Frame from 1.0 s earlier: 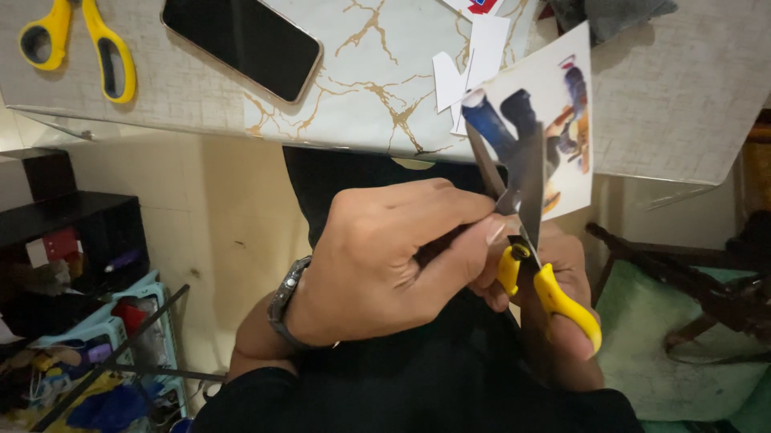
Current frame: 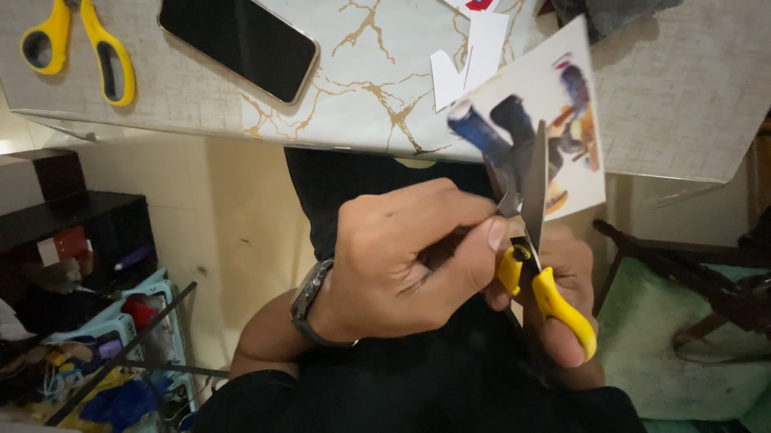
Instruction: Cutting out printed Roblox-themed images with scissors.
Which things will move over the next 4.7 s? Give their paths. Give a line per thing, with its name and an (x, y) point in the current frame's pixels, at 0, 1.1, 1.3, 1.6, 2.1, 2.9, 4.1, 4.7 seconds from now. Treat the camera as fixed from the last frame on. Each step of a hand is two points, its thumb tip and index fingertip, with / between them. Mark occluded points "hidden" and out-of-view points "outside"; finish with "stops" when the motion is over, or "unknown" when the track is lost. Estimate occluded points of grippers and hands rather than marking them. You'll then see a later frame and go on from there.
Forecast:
yellow-handled scissors: (524, 245) (524, 246) (524, 244) (529, 244) (526, 248) (524, 248) (539, 254) (544, 257)
printed Roblox character picture: (538, 127) (547, 149) (556, 143) (573, 148) (583, 157) (578, 154) (565, 150) (541, 167)
left hand: (496, 220)/(496, 215) (492, 229)/(489, 228) (487, 214)/(487, 210) (503, 216)/(498, 204) (502, 223)/(495, 217) (496, 226)/(493, 217) (513, 238)/(498, 228) (471, 177)/(449, 178)
right hand: (581, 352)/(502, 287) (591, 349)/(492, 270) (590, 353)/(492, 276) (588, 354)/(502, 282) (595, 349)/(492, 275) (574, 336)/(496, 280) (570, 326)/(497, 264) (615, 367)/(497, 282)

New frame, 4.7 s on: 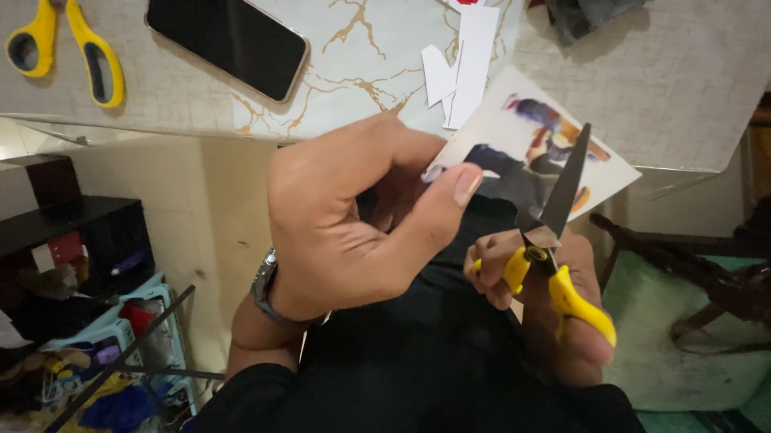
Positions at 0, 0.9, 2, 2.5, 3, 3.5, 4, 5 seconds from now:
yellow-handled scissors: (540, 250) (535, 252) (554, 249) (556, 248) (536, 250) (537, 252) (542, 250) (548, 244)
printed Roblox character picture: (532, 156) (509, 176) (526, 192) (524, 193) (510, 193) (508, 194) (508, 194) (517, 212)
left hand: (464, 167)/(441, 169) (466, 193)/(432, 204) (486, 223)/(490, 197) (490, 224)/(502, 202) (494, 216)/(509, 203) (494, 216)/(508, 185) (503, 222)/(522, 196) (519, 259)/(512, 248)
right hand: (612, 357)/(493, 276) (612, 353)/(513, 288) (633, 350)/(501, 275) (647, 343)/(498, 275) (620, 352)/(485, 281) (620, 352)/(493, 283) (625, 350)/(497, 279) (614, 346)/(504, 275)

